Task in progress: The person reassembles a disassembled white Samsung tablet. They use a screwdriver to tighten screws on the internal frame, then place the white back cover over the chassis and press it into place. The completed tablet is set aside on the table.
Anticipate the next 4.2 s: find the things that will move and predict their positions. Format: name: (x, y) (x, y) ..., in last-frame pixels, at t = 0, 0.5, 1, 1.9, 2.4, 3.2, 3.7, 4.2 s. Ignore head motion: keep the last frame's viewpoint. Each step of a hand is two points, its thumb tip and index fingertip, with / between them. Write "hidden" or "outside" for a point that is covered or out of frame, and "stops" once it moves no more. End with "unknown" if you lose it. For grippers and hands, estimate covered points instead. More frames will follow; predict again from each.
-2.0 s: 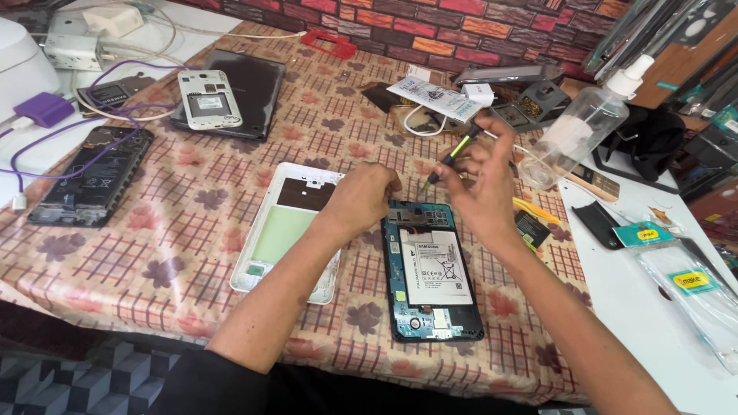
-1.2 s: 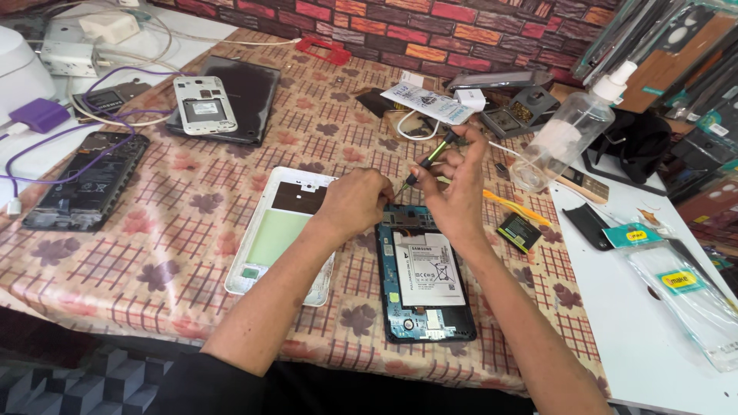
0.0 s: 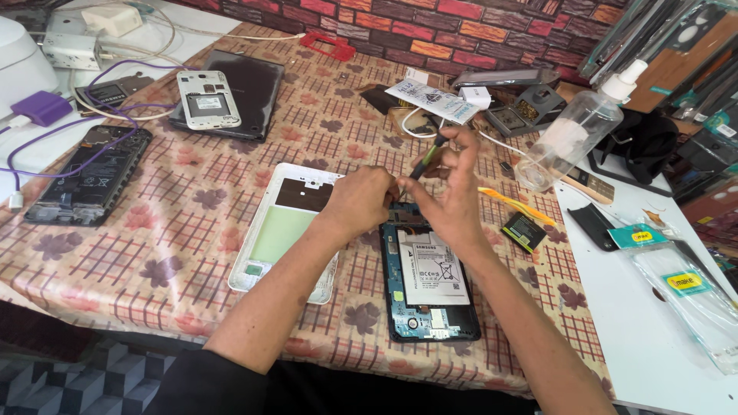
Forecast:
black and green precision screwdriver: (422, 167) (421, 169) (419, 166) (471, 150) (457, 157) (442, 161) stops
left hand: (381, 201)/(392, 200) (380, 203)/(393, 200) (376, 206)/(389, 200) (385, 201)/(388, 197) (392, 200)/(387, 191) (397, 199)/(399, 189) (398, 198)/(408, 157) (397, 200)/(408, 157)
right hand: (407, 174)/(447, 132) (425, 167)/(446, 136) (404, 180)/(436, 138) (472, 154)/(517, 124) (454, 162)/(496, 127) (441, 167)/(481, 136) stops

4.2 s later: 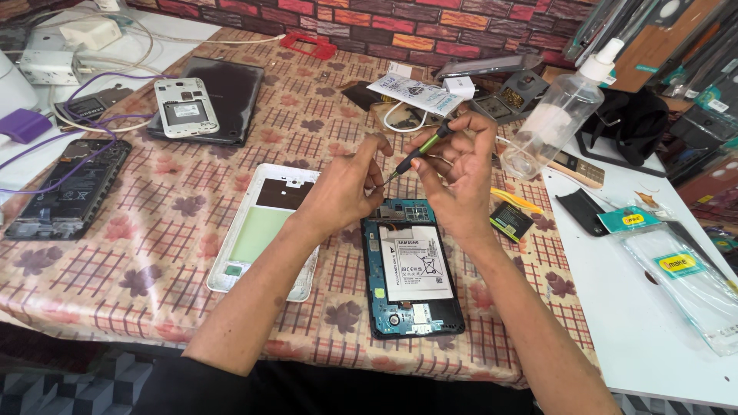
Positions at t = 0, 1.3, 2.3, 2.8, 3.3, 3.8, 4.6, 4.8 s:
black and green precision screwdriver: (415, 154) (437, 160) (439, 164) (428, 165) (439, 151) (430, 270) (421, 279) (422, 280)
left hand: (378, 195)/(386, 151) (393, 213)/(395, 204) (391, 213)/(392, 203) (391, 214)/(393, 200) (388, 213)/(391, 198) (380, 204)/(393, 199) stops
right hand: (415, 159)/(451, 126) (443, 161)/(462, 122) (433, 154)/(461, 122) (409, 165)/(446, 128) (428, 152)/(465, 112) (426, 284)/(440, 228) (417, 301)/(426, 247) (419, 300)/(429, 244)

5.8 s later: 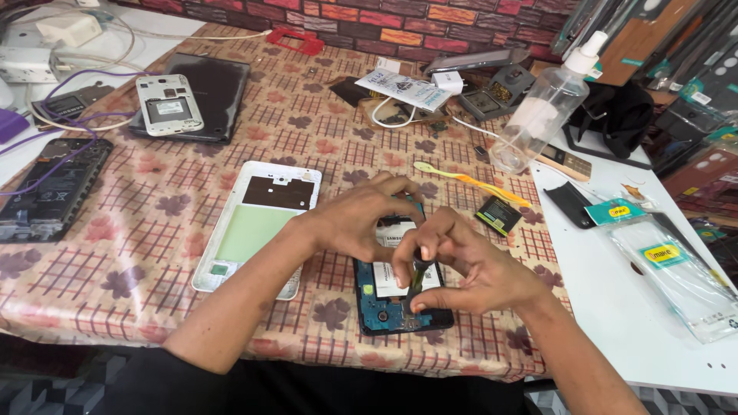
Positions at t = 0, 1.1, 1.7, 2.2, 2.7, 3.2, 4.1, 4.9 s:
black and green precision screwdriver: (415, 286) (428, 295) (443, 237) (473, 184) (463, 176) (436, 188) stops
left hand: (393, 267)/(418, 223) (382, 331)/(437, 274) (387, 333)/(394, 320) (398, 332)/(412, 300) (388, 285)/(388, 280) (390, 241)/(385, 198) stops
right hand: (417, 307)/(430, 261) (430, 313)/(441, 275) (454, 243)/(480, 190) (488, 184)/(521, 128) (474, 174)/(506, 130) (440, 186)/(472, 145) (435, 192)/(466, 148) (434, 193)/(464, 150)

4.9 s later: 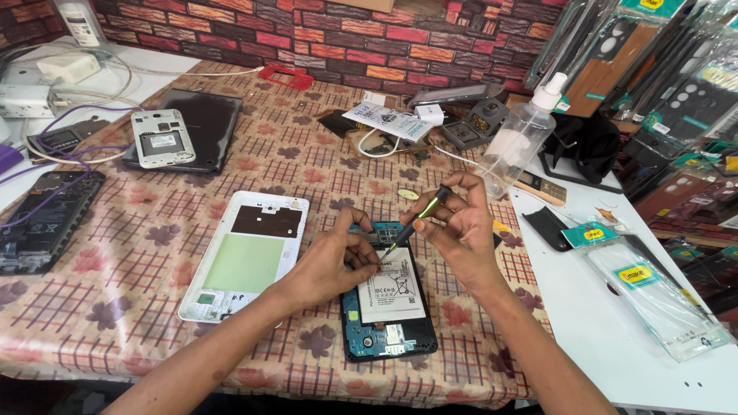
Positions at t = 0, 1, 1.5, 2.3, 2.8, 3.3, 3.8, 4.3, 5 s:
black and green precision screwdriver: (416, 221) (412, 203) (377, 173) (370, 181) (366, 182) (364, 186) (366, 184) (362, 185) (368, 192)
left hand: (375, 271)/(366, 230) (348, 222)/(344, 214) (340, 231)/(342, 228) (340, 234)/(340, 224) (340, 234)/(341, 222) (341, 234)/(344, 222) stops
right hand: (416, 223)/(443, 183) (405, 216)/(432, 169) (372, 180)/(392, 131) (365, 186)/(387, 142) (360, 189)/(378, 146) (360, 189)/(379, 144) (360, 189)/(380, 145) (358, 192)/(375, 148) (353, 187)/(377, 156)

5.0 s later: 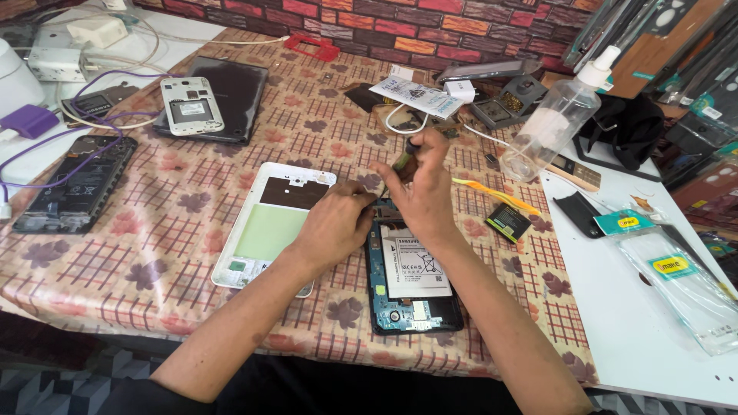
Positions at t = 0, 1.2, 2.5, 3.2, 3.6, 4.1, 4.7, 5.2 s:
black and green precision screwdriver: (398, 169) (382, 168) (411, 160) (431, 162) (429, 164) (422, 168) (432, 165) (433, 170)
left hand: (369, 213)/(373, 197) (368, 215)/(375, 202) (360, 220)/(368, 203) (384, 203)/(383, 193) (379, 193)/(382, 197) (394, 206)/(399, 200) (398, 205)/(405, 202) (399, 205)/(407, 203)
right hand: (383, 164)/(410, 133) (376, 172)/(388, 136) (405, 159)/(439, 124) (422, 164)/(450, 123) (420, 164)/(449, 122) (417, 181)/(432, 136) (428, 168)/(454, 130) (431, 173)/(452, 137)

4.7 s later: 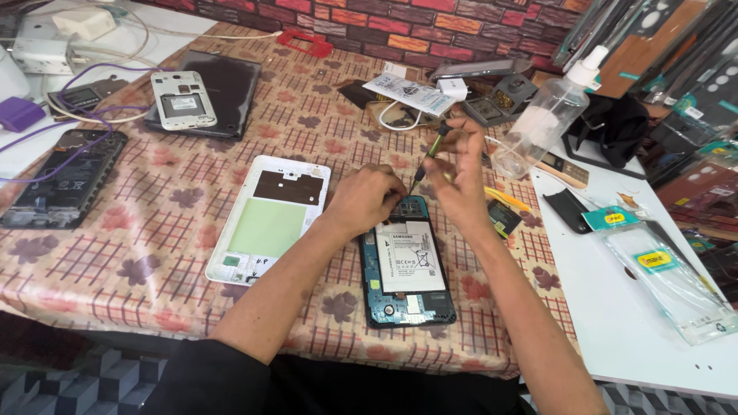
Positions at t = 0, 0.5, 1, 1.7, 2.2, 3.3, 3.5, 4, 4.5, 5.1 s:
black and green precision screwdriver: (428, 160) (430, 164) (432, 164) (441, 162) (447, 160) (436, 163) (442, 163) (435, 221) (418, 256) (418, 255)
right hand: (424, 163)/(450, 125) (427, 167)/(448, 132) (429, 167)/(454, 133) (442, 164)/(471, 130) (448, 161)/(479, 128) (435, 166)/(463, 133) (442, 162)/(475, 127) (443, 221)/(458, 167) (423, 254)/(422, 200) (423, 253)/(423, 199)

